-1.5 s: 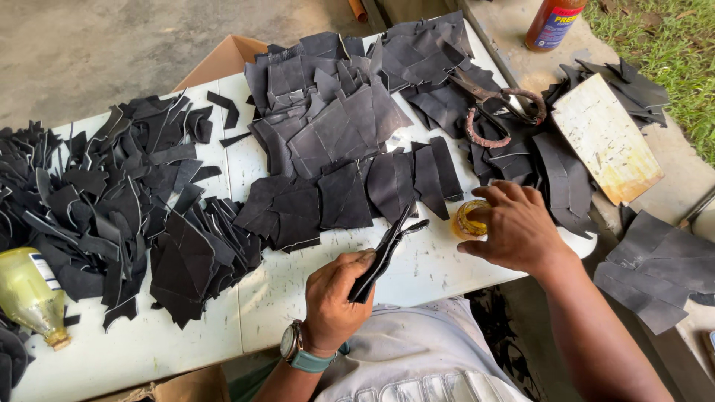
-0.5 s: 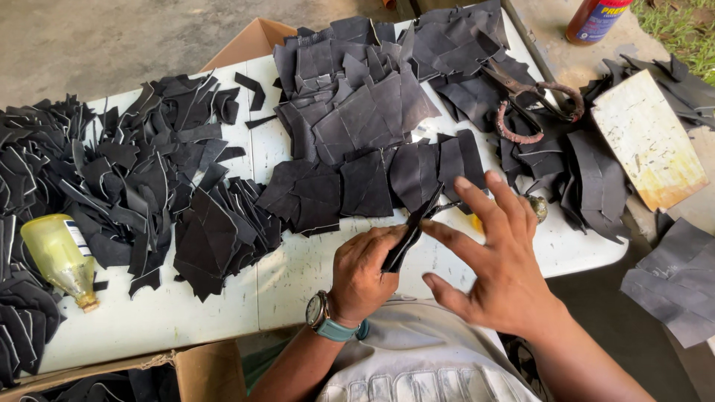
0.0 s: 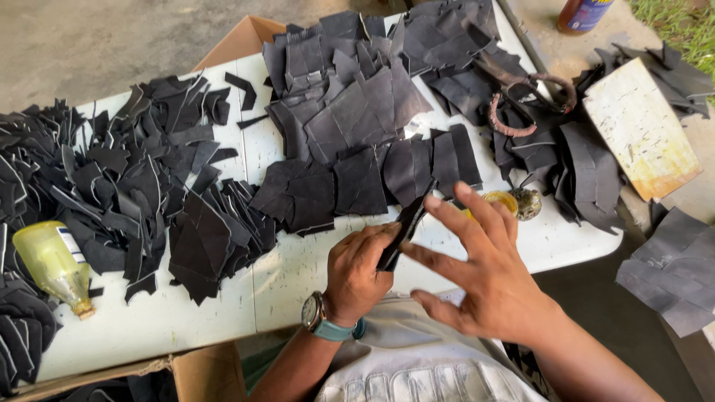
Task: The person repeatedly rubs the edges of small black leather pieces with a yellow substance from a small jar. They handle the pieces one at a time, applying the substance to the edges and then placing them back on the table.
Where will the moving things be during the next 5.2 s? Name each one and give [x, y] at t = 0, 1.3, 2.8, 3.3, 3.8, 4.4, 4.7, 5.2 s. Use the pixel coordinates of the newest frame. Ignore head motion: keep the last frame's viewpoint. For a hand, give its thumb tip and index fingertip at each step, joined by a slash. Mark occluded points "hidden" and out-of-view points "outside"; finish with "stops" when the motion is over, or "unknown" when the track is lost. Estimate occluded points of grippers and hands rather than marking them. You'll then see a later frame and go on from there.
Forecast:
bunch of black leather pieces: [406, 229] [401, 224] [399, 222] [391, 227] [391, 226] [386, 233] [389, 227] [396, 220]
left hand: [385, 246]/[392, 228] [388, 239]/[388, 226] [381, 247]/[385, 226] [386, 235]/[382, 224] stops
right hand: [419, 295]/[408, 253] [469, 262]/[472, 216] [412, 283]/[401, 235] [398, 289]/[387, 236] [397, 302]/[390, 256] [416, 252]/[415, 199] [400, 281]/[393, 240] [501, 230]/[503, 204]

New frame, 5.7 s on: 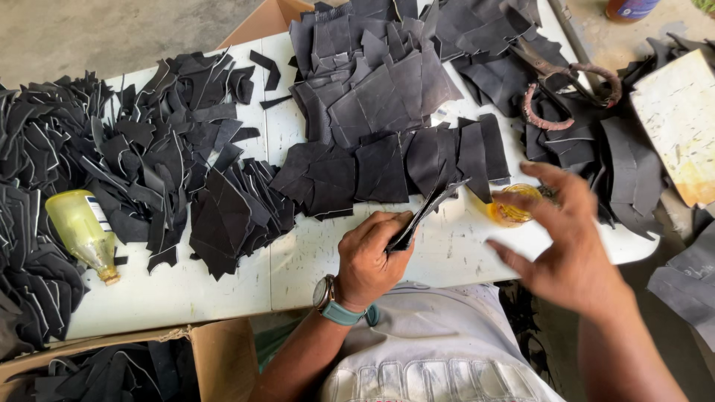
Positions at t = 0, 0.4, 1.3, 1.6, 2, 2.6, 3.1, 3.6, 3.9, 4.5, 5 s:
bunch of black leather pieces: [420, 216] [420, 214] [421, 221] [420, 219] [415, 220] [423, 214] [422, 216] [421, 222] [417, 225] [295, 188] [265, 189]
left hand: [412, 227]/[406, 215] [406, 232]/[407, 215] [390, 240]/[403, 219] [390, 241]/[402, 220] [404, 234]/[400, 219] [392, 239]/[400, 217] [383, 238]/[399, 218] [385, 241]/[399, 223] [388, 245]/[401, 227] [281, 208]/[270, 203] [246, 198]/[236, 193]
right hand: [492, 247]/[500, 204] [428, 313]/[413, 272] [455, 243]/[449, 195] [460, 234]/[457, 181] [432, 287]/[420, 233] [429, 291]/[418, 253] [463, 247]/[465, 203] [475, 254]/[476, 206] [463, 252]/[459, 205] [531, 204]/[561, 155] [476, 227]/[503, 168]

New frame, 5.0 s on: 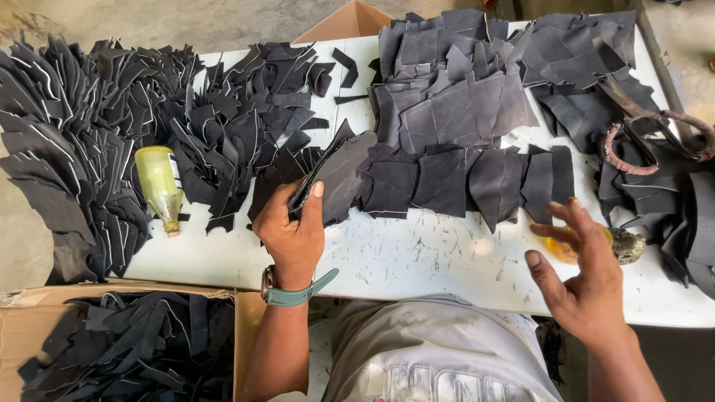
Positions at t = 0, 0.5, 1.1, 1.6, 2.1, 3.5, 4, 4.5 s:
bunch of black leather pieces: [335, 179] [371, 195] [388, 214] [420, 250] [429, 244] [420, 229] [422, 225] [430, 227]
left hand: [317, 184]/[308, 178] [350, 189]/[344, 190] [381, 203]/[374, 197] [446, 240]/[460, 222] [454, 230]/[465, 211] [444, 280]/[458, 261] [449, 282]/[457, 270] [447, 269]/[460, 222]
right hand: [531, 254]/[575, 201] [510, 270]/[542, 215] [514, 261]/[549, 206] [559, 251]/[615, 202] [507, 254]/[528, 194] [503, 282]/[515, 231] [509, 279]/[526, 238] [483, 269]/[513, 218]

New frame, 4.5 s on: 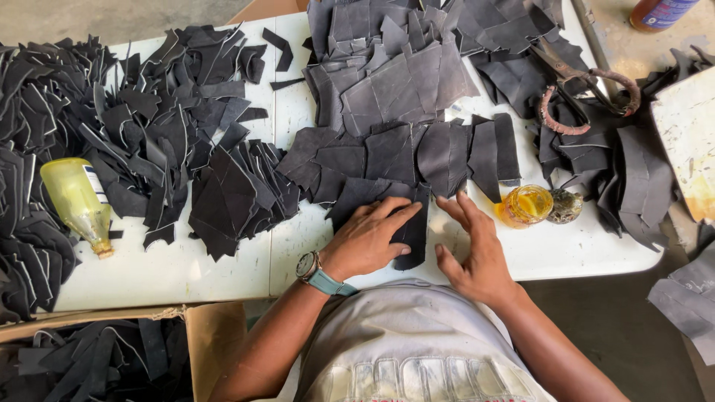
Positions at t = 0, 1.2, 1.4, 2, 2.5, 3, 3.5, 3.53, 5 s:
bunch of black leather pieces: [222, 201] [222, 201] [222, 201] [222, 201] [222, 201] [222, 201] [222, 201] [222, 201] [224, 186]
left hand: [407, 255]/[414, 206] [404, 250]/[411, 196] [405, 252]/[409, 198] [406, 253]/[417, 200] [412, 252]/[416, 192] [405, 249]/[407, 203] [255, 193]/[224, 168] [247, 191]/[224, 171] [249, 207]/[235, 181]
right hand: [441, 250]/[463, 197] [449, 215]/[472, 169] [422, 203]/[452, 144] [457, 170]/[474, 141] [448, 244]/[450, 200] [450, 245]/[450, 214] [453, 246]/[471, 202] stops

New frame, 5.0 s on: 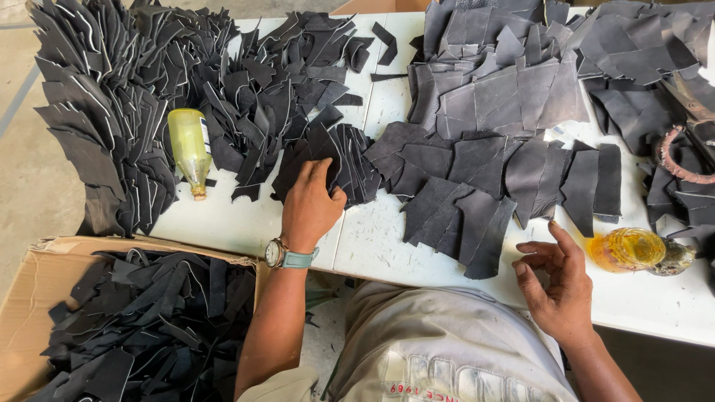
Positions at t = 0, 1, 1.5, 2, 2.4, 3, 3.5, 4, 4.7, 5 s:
bunch of black leather pieces: [315, 159] [496, 216] [513, 215] [503, 217] [502, 220] [519, 228] [502, 230] [536, 257] [540, 247] [536, 244]
left hand: [332, 182]/[325, 157] [468, 216]/[479, 198] [484, 224]/[482, 202] [484, 218]/[464, 193] [469, 209]/[456, 208] [499, 236]/[498, 226] [493, 236]/[499, 215] [520, 259]/[536, 237] [520, 246]/[520, 236] [520, 246]/[519, 235]
right hand: [521, 267]/[553, 226] [526, 248]/[599, 176] [561, 228]/[623, 170] [545, 229]/[593, 176] [546, 230]/[596, 177] [562, 238]/[606, 185] [626, 276]/[669, 220] [620, 288]/[640, 253] [628, 312]/[634, 237] [610, 303]/[626, 238]

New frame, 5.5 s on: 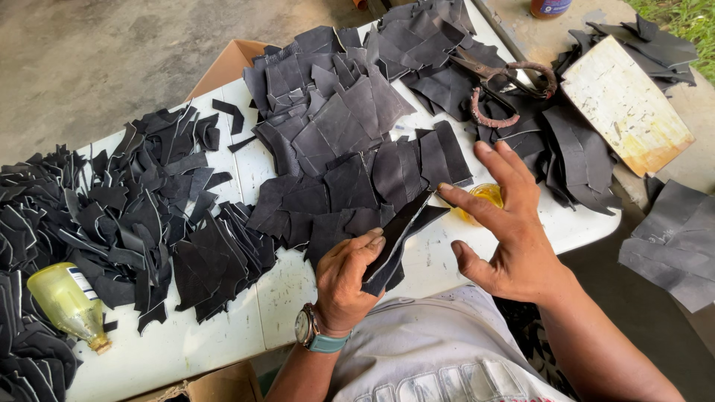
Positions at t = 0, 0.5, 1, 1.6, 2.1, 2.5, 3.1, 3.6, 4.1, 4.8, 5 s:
bunch of black leather pieces: [401, 239] [395, 234] [393, 232] [396, 226] [399, 224] [401, 221] [393, 213] [386, 194] [387, 216] [396, 216] [397, 214]
left hand: [384, 248]/[377, 240] [387, 244]/[377, 236] [382, 243]/[374, 230] [362, 250]/[376, 222] [374, 240]/[383, 217] [366, 239]/[382, 215] [358, 238]/[375, 210] [365, 215]/[363, 202] [368, 236]/[372, 211] [372, 247]/[381, 211] [371, 245]/[380, 211]
right hand: [454, 250]/[440, 197] [428, 285]/[407, 246] [439, 279]/[427, 243] [479, 240]/[481, 196] [445, 288]/[425, 233] [489, 243]/[487, 190] [508, 247]/[498, 214] [539, 224]/[556, 158] [434, 289]/[413, 239] [402, 280]/[389, 246] [404, 286]/[388, 254]

